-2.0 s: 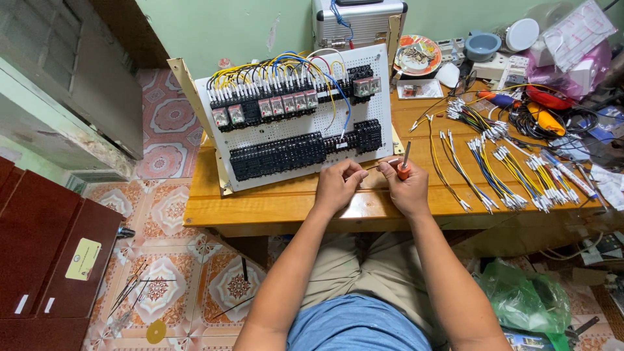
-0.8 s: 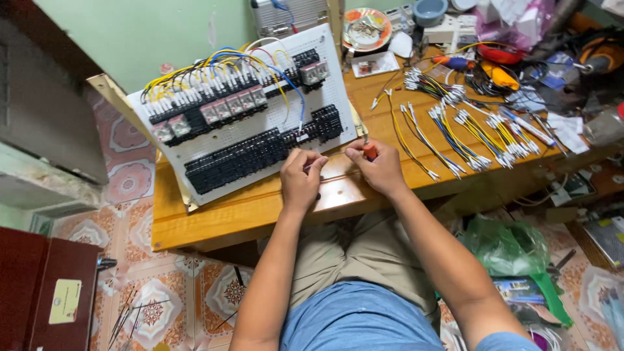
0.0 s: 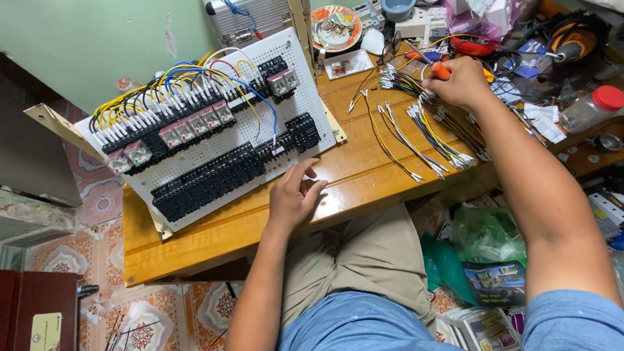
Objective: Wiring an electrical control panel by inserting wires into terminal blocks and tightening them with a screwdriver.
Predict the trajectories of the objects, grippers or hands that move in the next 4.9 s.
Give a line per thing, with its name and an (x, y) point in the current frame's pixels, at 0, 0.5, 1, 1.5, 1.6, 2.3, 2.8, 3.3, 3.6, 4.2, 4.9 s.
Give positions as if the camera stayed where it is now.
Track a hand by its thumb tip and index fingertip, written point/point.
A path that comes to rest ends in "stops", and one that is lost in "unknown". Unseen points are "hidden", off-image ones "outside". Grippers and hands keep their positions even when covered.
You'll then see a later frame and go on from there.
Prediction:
orange and blue screwdriver: (440, 70) (442, 68) (391, 62) (268, 86) (265, 89) (261, 92) (255, 96) (256, 90) hidden hidden hidden
left hand: (324, 182)/(317, 162) (327, 182)/(323, 170) (298, 167)/(297, 165) (236, 53)/(237, 54) (239, 56)/(241, 58) (244, 64)/(241, 62) (241, 60)/(237, 60) (237, 59)/(237, 61) (241, 62)/(236, 62) (241, 61)/(235, 62) (236, 57)/(230, 57)
right hand: (422, 83)/(427, 84) (428, 78)/(434, 79) (401, 77)/(404, 58) (277, 91)/(280, 82) (274, 93)/(273, 84) (270, 97)/(268, 90) (258, 92)/(262, 84) (272, 96)/(266, 101) (256, 111)/(266, 90) (258, 104)/(258, 102) (262, 91)/(258, 89)

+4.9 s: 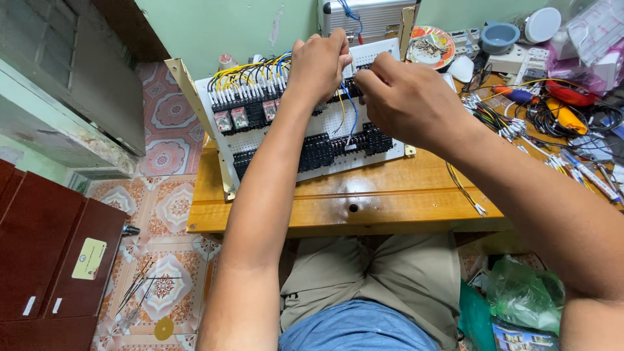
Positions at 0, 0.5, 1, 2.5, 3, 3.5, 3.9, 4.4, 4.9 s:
right hand: (374, 89)/(373, 87) (371, 95)/(377, 69) (365, 91)/(379, 73) (378, 96)/(387, 79) (367, 88)/(389, 81) (378, 86)/(393, 85) (375, 92)/(390, 88) (365, 96)/(376, 86) (356, 98)/(386, 88)

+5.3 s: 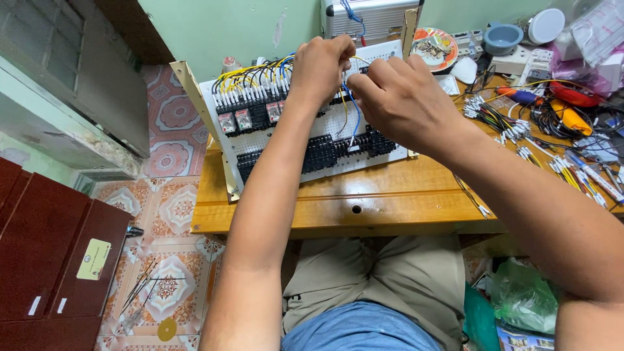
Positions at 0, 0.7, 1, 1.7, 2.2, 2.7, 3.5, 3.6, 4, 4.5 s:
orange and blue screwdriver: (365, 91) (362, 91) (363, 90) (363, 90) (363, 91) (360, 93) (438, 161) (428, 166) (425, 174) (421, 185)
short yellow wire: (357, 58) (359, 49) (360, 48) (360, 50) (359, 52) (359, 51) (401, 162) (397, 173) (396, 183) (390, 185)
left hand: (342, 62)/(349, 57) (344, 51)/(347, 49) (345, 52)/(348, 50) (346, 54)/(348, 53) (346, 54)/(349, 53) (348, 55)/(350, 52) (394, 169)/(393, 165) (397, 180)/(395, 176) (397, 192)/(394, 183) (385, 189)/(384, 187)
right hand: (362, 88)/(364, 86) (360, 92)/(374, 78) (362, 98)/(374, 76) (359, 91)/(381, 79) (365, 92)/(372, 74) (358, 94)/(368, 83) (417, 160)/(408, 155) (402, 165)/(398, 163) (399, 171)/(397, 175) (393, 180)/(394, 179)

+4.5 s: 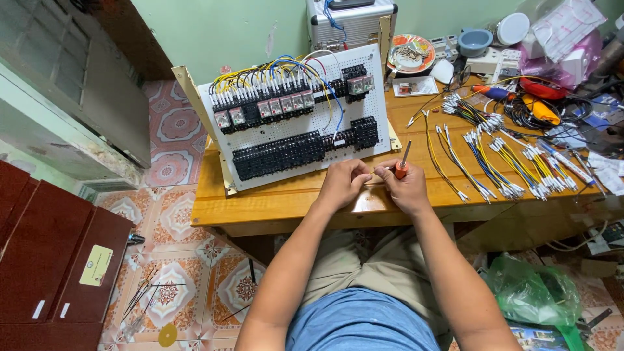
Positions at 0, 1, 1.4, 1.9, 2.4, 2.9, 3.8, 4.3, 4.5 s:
orange and blue screwdriver: (401, 170) (400, 170) (401, 168) (400, 170) (393, 170) (417, 183) (587, 173) (605, 151) (569, 133)
short yellow wire: (373, 173) (372, 175) (373, 174) (371, 174) (367, 173) (390, 181) (557, 175) hidden hidden
left hand: (370, 176)/(368, 175) (368, 176)/(362, 176) (368, 176)/(359, 178) (367, 174)/(361, 174) (364, 171)/(363, 172) (376, 179)/(368, 168) (380, 184)/(374, 176) (376, 174)/(373, 172) (353, 143)/(350, 143)
right hand: (376, 167)/(377, 166) (375, 168)/(374, 163) (377, 165)/(376, 161) (375, 167)/(374, 162) (371, 169)/(372, 166) (410, 193)/(411, 191) (562, 178)/(573, 180) (581, 155)/(594, 152) (554, 148)/(566, 128)

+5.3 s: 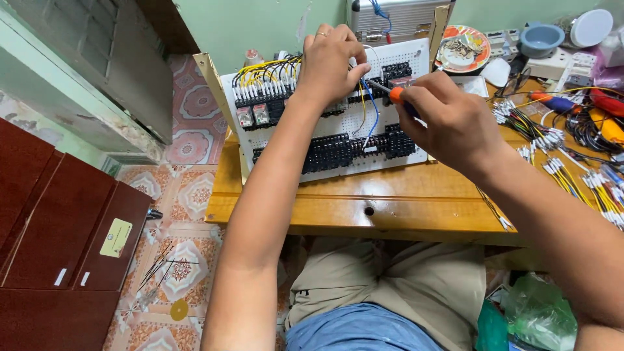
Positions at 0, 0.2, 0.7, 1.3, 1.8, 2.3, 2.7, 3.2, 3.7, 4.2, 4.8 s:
orange and blue screwdriver: (396, 95) (393, 94) (383, 97) hidden hidden (374, 94) (374, 91) (372, 93) (369, 95) (372, 93) (362, 91)
left hand: (370, 66)/(362, 62) (375, 61)/(357, 67) (366, 70)/(362, 55) (361, 64)/(358, 61) (357, 44)/(348, 44) (353, 46)/(337, 48) (344, 57)/(338, 53) (332, 69)/(343, 53) (326, 66)/(342, 53) (322, 67)/(341, 53) (330, 66)/(339, 61)
right hand: (401, 99)/(404, 93) (397, 100)/(398, 91) (385, 101)/(394, 100) (372, 92)/(364, 86) (374, 98)/(376, 95) (374, 97)/(380, 80) (377, 92)/(383, 81) (380, 91)/(377, 84) (368, 95)/(379, 82) (376, 89)/(379, 80) (372, 92)/(381, 86)

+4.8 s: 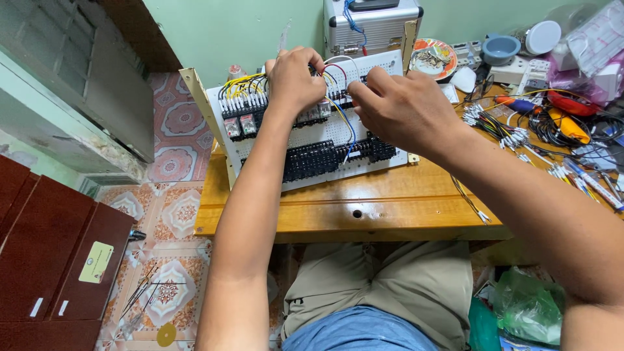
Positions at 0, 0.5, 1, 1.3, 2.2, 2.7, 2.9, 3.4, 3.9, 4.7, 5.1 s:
orange and blue screwdriver: (347, 100) (340, 99) (334, 95) (331, 93) hidden hidden hidden (331, 100) (335, 98) (342, 94) (438, 97)
short red wire: (339, 67) (339, 67) (339, 67) (331, 64) (331, 52) (331, 53) (332, 53) (332, 54) (332, 53) (333, 52) (327, 51)
left hand: (314, 79)/(323, 74) (314, 83)/(325, 76) (318, 79)/(324, 76) (323, 70)/(321, 74) (319, 59)/(314, 59) (319, 60)/(314, 61) (319, 60)/(314, 61) (319, 61)/(314, 62) (319, 61)/(314, 62) (320, 59)/(315, 61) (340, 70)/(333, 71)
right hand: (356, 101)/(364, 95) (339, 99)/(359, 97) (335, 94)/(338, 93) (320, 97)/(348, 88) (324, 98)/(337, 90) (329, 96)/(333, 82) (335, 95)/(331, 81) (331, 99)/(334, 82) (331, 99)/(333, 82) (346, 95)/(362, 93) (449, 111)/(450, 115)

